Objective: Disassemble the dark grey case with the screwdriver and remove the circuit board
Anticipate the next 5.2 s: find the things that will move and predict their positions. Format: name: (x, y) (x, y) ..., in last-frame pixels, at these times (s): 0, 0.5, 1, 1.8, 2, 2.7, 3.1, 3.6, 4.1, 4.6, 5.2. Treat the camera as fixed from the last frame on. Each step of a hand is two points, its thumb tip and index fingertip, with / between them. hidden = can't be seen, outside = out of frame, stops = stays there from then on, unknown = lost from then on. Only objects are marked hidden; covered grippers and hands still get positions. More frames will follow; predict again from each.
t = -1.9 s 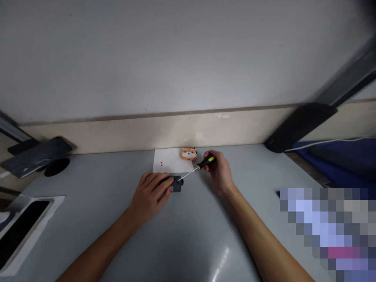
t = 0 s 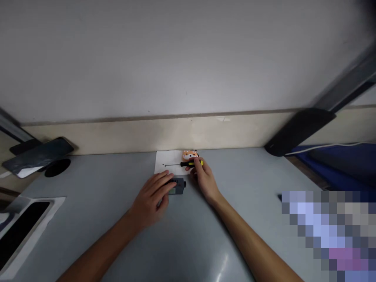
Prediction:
black and yellow screwdriver: (186, 164) (205, 157) (203, 160) (194, 166) (191, 168) (190, 168) (191, 166) (183, 164) (201, 163) stops
dark grey case body: (172, 186) (173, 189) (174, 200) (176, 187) (176, 185) (176, 185) (176, 185) (173, 184) (167, 184) stops
small black screw: (163, 164) (163, 164) (163, 164) (163, 164) (163, 164) (163, 164) (163, 164) (163, 164) (177, 172) hidden hidden
small black screw: (165, 166) (172, 165) (178, 163) hidden hidden hidden hidden hidden hidden hidden hidden
left hand: (164, 192)/(178, 184) (163, 185)/(167, 181) (173, 213)/(176, 187) (165, 179)/(169, 187) (159, 178)/(167, 179) (163, 190)/(167, 179) (160, 188)/(166, 183) (156, 184)/(161, 178) (155, 185)/(160, 176) (165, 189)/(171, 178) (171, 189)/(177, 177)
right hand: (195, 157)/(189, 160) (223, 149)/(214, 154) (217, 151)/(209, 156) (210, 152)/(201, 158) (206, 154)/(197, 160) (205, 154)/(196, 160) (208, 153)/(198, 159) (192, 159)/(186, 161) (216, 149)/(208, 156) (213, 152)/(207, 158) (213, 152)/(206, 158)

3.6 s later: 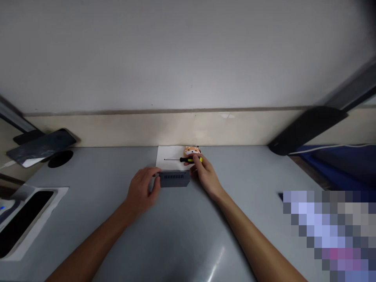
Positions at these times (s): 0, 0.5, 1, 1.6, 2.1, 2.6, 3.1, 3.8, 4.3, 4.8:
black and yellow screwdriver: (184, 160) (203, 160) (202, 162) (202, 162) (203, 161) (201, 162) (184, 162) (213, 153) (226, 178) (188, 196)
dark grey case body: (175, 179) (168, 179) (168, 179) (168, 179) (170, 178) (171, 182) (179, 195) (175, 185) stops
small black screw: (164, 159) (178, 167) hidden hidden hidden hidden hidden hidden hidden hidden
left hand: (157, 179)/(162, 173) (156, 180)/(161, 171) (166, 184)/(172, 173) (171, 184)/(178, 172) (170, 183)/(179, 174) (171, 187)/(181, 178) (179, 200)/(191, 190) (166, 180)/(168, 175) stops
right hand: (194, 155)/(188, 157) (219, 146)/(210, 153) (216, 148)/(209, 154) (216, 149)/(208, 155) (217, 149)/(210, 154) (215, 150)/(207, 156) (195, 154)/(190, 157) (233, 145)/(220, 150) (244, 157)/(230, 170) (183, 188)/(183, 197)

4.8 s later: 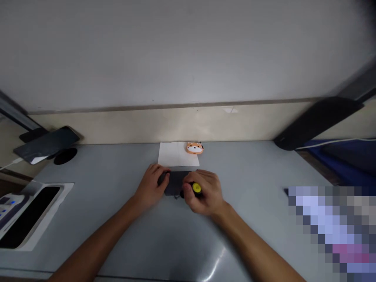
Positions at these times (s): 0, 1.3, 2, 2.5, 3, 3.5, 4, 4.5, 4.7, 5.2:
black and yellow screwdriver: (190, 190) (204, 167) (210, 172) (213, 178) (217, 188) (194, 170) (196, 169) (207, 163) (203, 165) (198, 170)
dark grey case body: (177, 183) (180, 184) (180, 184) (180, 184) (177, 190) (164, 190) (164, 191) (164, 190) (170, 195) (176, 200)
dark grey case cover with red lettering: (177, 183) (180, 183) (180, 183) (180, 183) (177, 189) (165, 190) (165, 191) (165, 190) (171, 195) (176, 200)
small black screw: hidden hidden hidden hidden hidden hidden (180, 181) (187, 172) (186, 172) (175, 179)
left hand: (167, 174)/(171, 173) (169, 168)/(171, 168) (159, 159)/(161, 160) (176, 186)/(175, 167) (170, 185)/(175, 172) (165, 174)/(176, 175) (168, 179)/(176, 175) (169, 182)/(175, 176) (174, 185)/(175, 177) (177, 181)/(179, 181)
right hand: (185, 183)/(185, 191) (216, 151)/(207, 160) (217, 160)/(212, 168) unknown

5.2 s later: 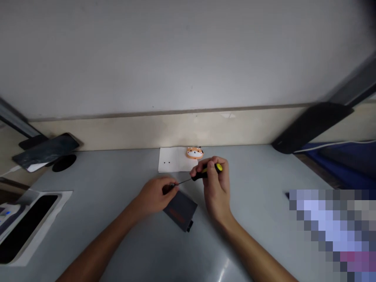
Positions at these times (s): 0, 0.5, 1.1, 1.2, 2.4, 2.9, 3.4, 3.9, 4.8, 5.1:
black and yellow screwdriver: (199, 175) (205, 171) (203, 172) (204, 170) (195, 166) (194, 167) (185, 167) (207, 168) (209, 191) (208, 188)
dark grey case body: (180, 209) (180, 209) (180, 209) (180, 209) (180, 209) (180, 209) (180, 209) (180, 209) (183, 195) (181, 195)
dark grey case cover with red lettering: (180, 209) (180, 209) (180, 209) (180, 209) (180, 209) (180, 209) (180, 209) (180, 209) (184, 195) (182, 195)
small black screw: (176, 185) (165, 165) stops
small black screw: (186, 178) (182, 179) (186, 184) (186, 182) (168, 171) (166, 167) stops
left hand: (178, 187)/(180, 187) (165, 167)/(166, 168) (158, 167)/(162, 167) (158, 169)/(162, 169) (166, 170)/(169, 170) (158, 166)/(163, 165) (159, 170)/(166, 167) (162, 172)/(168, 173) (189, 214)/(189, 184) (179, 210)/(188, 185)
right hand: (211, 163)/(209, 165) (219, 157)/(218, 160) (213, 156)/(210, 160) (216, 155)/(212, 158) (208, 155)/(202, 157) (206, 156)/(201, 158) (192, 165)/(190, 163) (223, 155)/(217, 160) (208, 172)/(210, 186) (212, 168)/(211, 181)

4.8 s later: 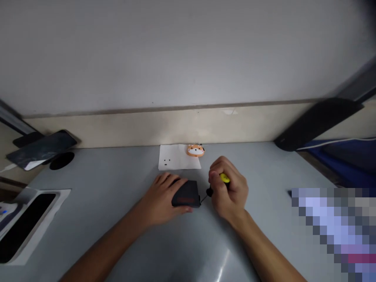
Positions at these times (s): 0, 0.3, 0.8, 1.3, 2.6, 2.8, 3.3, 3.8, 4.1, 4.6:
black and yellow screwdriver: (211, 190) (211, 187) (188, 192) (192, 189) (212, 182) (219, 179) (208, 182) (194, 188) (196, 185) (210, 179)
dark grey case cover with red lettering: (184, 193) (183, 193) (181, 194) (185, 194) (210, 190) (210, 192) (210, 192) (226, 189) (229, 192) (206, 194)
green circuit board: hidden hidden hidden hidden (181, 192) (182, 191) (171, 170) (187, 230) (190, 230) (190, 226)
left hand: (190, 213)/(190, 182) (180, 208)/(189, 183) (180, 210)/(187, 179) (179, 216)/(187, 181) (184, 202)/(189, 181) (184, 200)/(189, 179) (172, 179)/(167, 160) (188, 250)/(181, 235) (194, 252)/(190, 233) (181, 199)/(182, 188)
right hand: (211, 171)/(212, 185) (215, 166)/(214, 180) (197, 183)/(193, 189) (202, 175)/(199, 183) (223, 163)/(218, 175) (237, 162)/(228, 174) (217, 159)/(214, 170) (197, 171)/(198, 182) (202, 170)/(202, 180) (225, 158)/(218, 170)

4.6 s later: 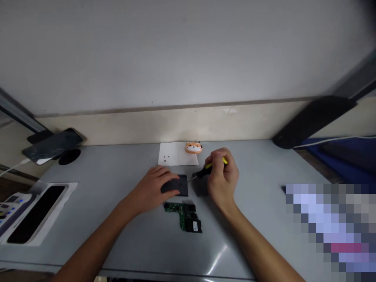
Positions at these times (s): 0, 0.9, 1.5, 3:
left hand: (178, 192)/(179, 181) (179, 187)/(181, 187) (181, 190)/(182, 189) (184, 191)/(183, 191)
right hand: (217, 153)/(211, 164) (202, 157)/(201, 164) (206, 156)/(205, 166) (219, 153)/(212, 164)

